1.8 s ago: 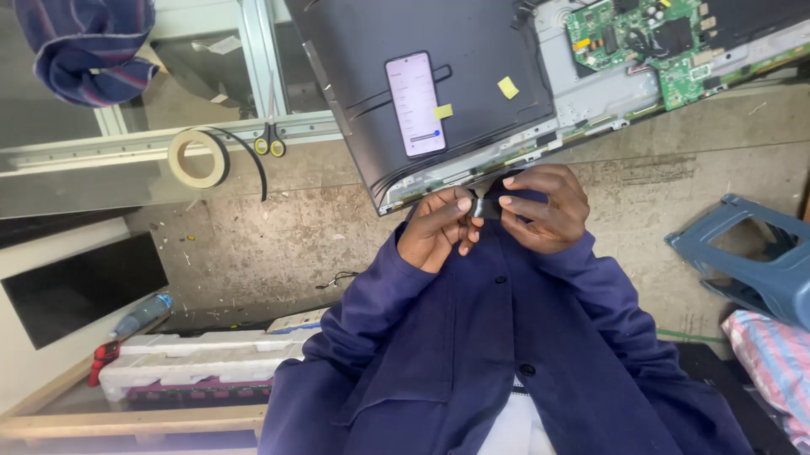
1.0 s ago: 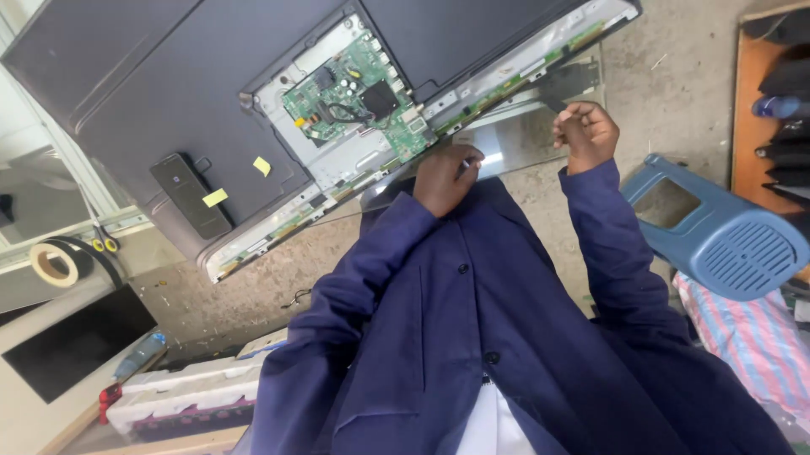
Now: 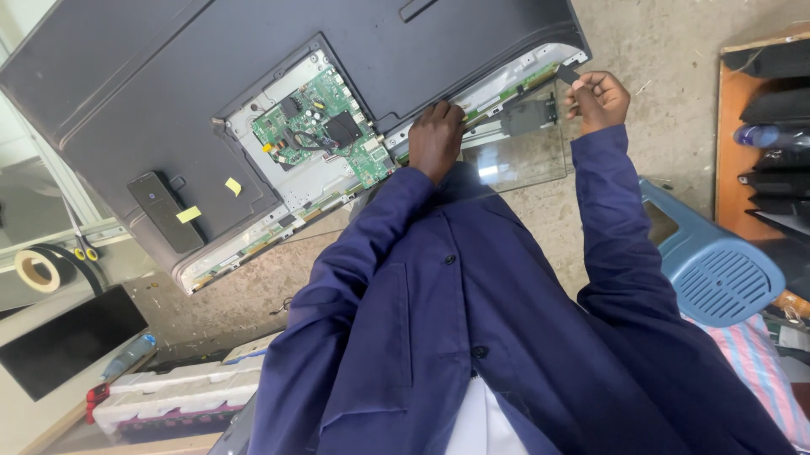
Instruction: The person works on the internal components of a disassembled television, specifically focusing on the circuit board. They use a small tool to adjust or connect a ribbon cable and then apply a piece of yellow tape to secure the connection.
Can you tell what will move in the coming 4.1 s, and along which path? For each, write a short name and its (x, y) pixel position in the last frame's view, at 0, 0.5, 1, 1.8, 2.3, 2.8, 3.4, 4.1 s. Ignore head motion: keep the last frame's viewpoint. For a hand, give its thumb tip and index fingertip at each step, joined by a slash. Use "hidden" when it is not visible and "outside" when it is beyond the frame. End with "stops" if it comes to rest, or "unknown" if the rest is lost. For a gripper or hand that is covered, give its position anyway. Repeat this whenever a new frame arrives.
small black tape strip: (568, 75) (551, 76) (483, 109) (478, 112) (489, 101) (469, 107) (396, 132) (357, 177)
left hand: (461, 122)/(458, 121) (460, 174)/(463, 152) (438, 178)/(445, 138) (428, 172)/(442, 135) (429, 173)/(442, 136) (428, 201)/(423, 182) (368, 230)/(363, 211) (284, 227)/(290, 255)
right hand: (576, 81)/(578, 84) (561, 82)/(563, 84) (496, 110)/(495, 109) (490, 113)/(491, 112) (501, 103)/(502, 102) (478, 108)/(486, 109) (406, 133)/(414, 132) (364, 177)/(371, 174)

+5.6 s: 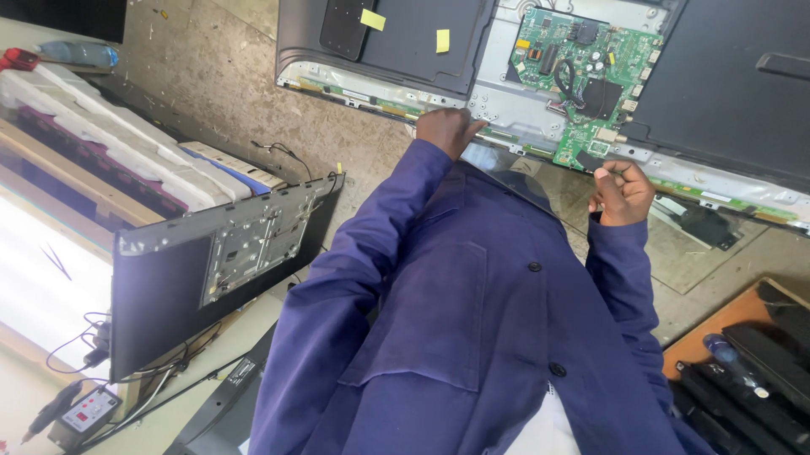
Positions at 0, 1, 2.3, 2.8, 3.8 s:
small black tape strip: (590, 162) (696, 193) (707, 152) (722, 163) outside
left hand: (484, 126)/(460, 128) (509, 182)/(481, 192) (531, 161)/(505, 170) (575, 196)/(544, 199) (669, 194)/(676, 183)
right hand: (601, 170)/(602, 168) (707, 204)/(705, 208) (622, 176)/(703, 167) (636, 183)/(720, 177) (716, 205)/outside

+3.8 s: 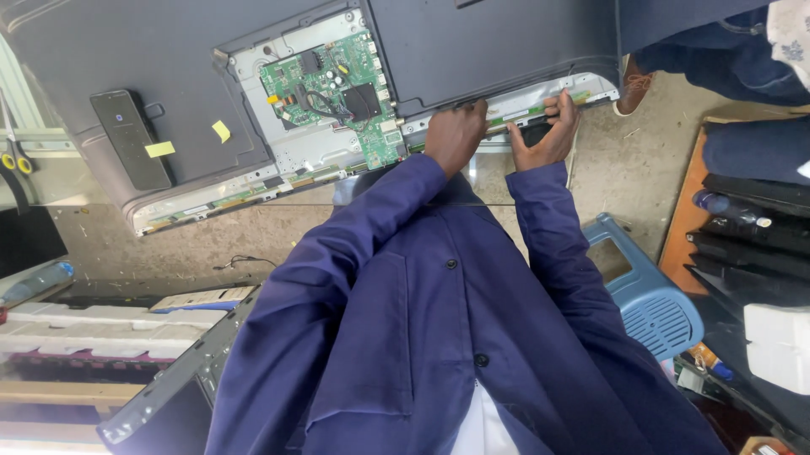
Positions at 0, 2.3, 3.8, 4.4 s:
small black tape strip: (567, 78) hidden (538, 113) (588, 113)
left hand: (482, 128)/(478, 117) (474, 131)/(465, 124) (482, 127)/(478, 116) (497, 161)/(505, 151)
right hand: (510, 119)/(568, 88) outside (553, 113)/(551, 111) (601, 120)/(600, 119)

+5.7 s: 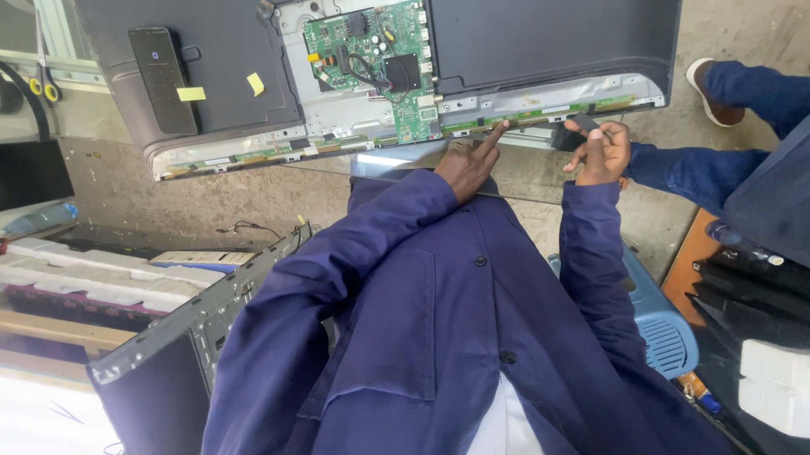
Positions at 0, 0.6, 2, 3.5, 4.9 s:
small black tape strip: (585, 123) (541, 121) (555, 121) (566, 117) (615, 99)
left hand: (482, 155)/(487, 151) (476, 155)/(480, 152) (464, 174)/(465, 157) (462, 169)/(462, 155) (455, 167)/(460, 163)
right hand: (597, 128)/(599, 126) (553, 126)/(553, 125) (566, 128)/(563, 127) (578, 126)/(576, 125) (620, 104)/(629, 106)

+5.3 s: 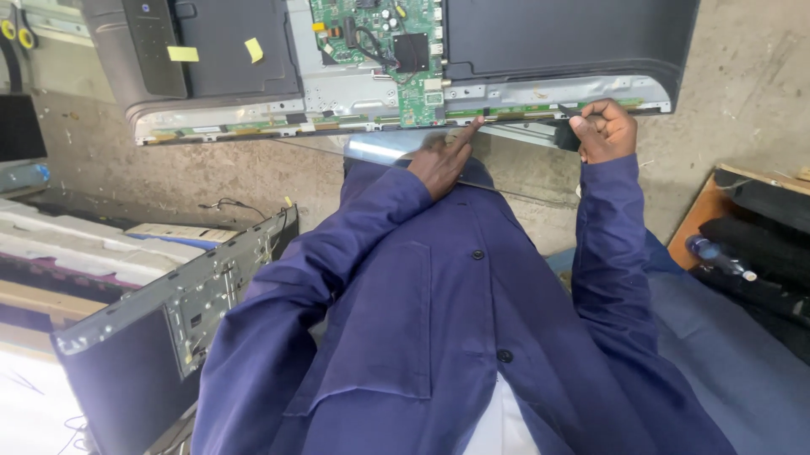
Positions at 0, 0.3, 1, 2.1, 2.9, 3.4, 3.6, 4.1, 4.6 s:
small black tape strip: (570, 114) (501, 125) (449, 116) (452, 106) stops
left hand: (458, 159)/(461, 148) (454, 163)/(456, 152) (446, 162)/(445, 148) (446, 156)/(446, 148) (446, 156)/(447, 148) (441, 158)/(446, 149) stops
right hand: (573, 118)/(580, 114) (512, 125)/(517, 120) (467, 115)/(468, 111) (470, 111)/(472, 108) (468, 113)/(476, 107) (466, 112)/(491, 102) (466, 110)/(495, 101) (466, 106)/(495, 102) (457, 103)/(485, 99)

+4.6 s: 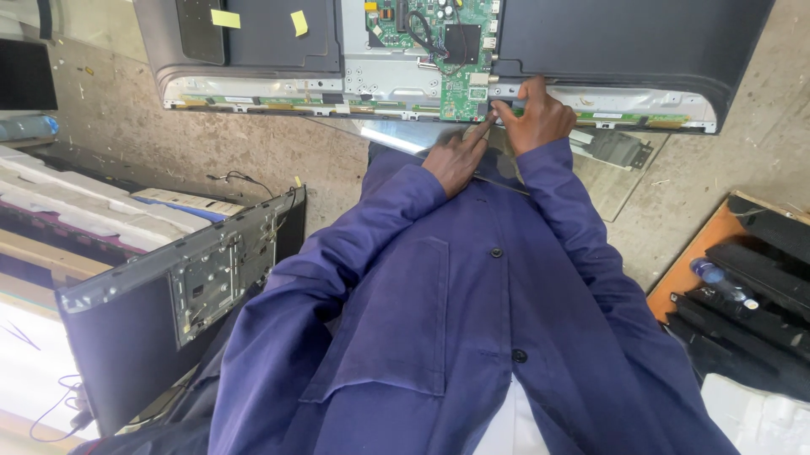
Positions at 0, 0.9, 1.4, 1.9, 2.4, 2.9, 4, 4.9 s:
left hand: (469, 156)/(479, 144) (468, 156)/(477, 149) (469, 154)/(479, 145) (468, 157)/(480, 143) (475, 162)/(479, 151) (470, 175)/(471, 164) (370, 99)/(359, 101) (404, 105)/(404, 81)
right hand: (494, 101)/(525, 100) (488, 100)/(525, 102) (504, 108)/(541, 111) (511, 102)/(543, 111) (502, 107)/(534, 110) (543, 117)/(549, 112) (459, 147)/(457, 143) (425, 149)/(419, 134)

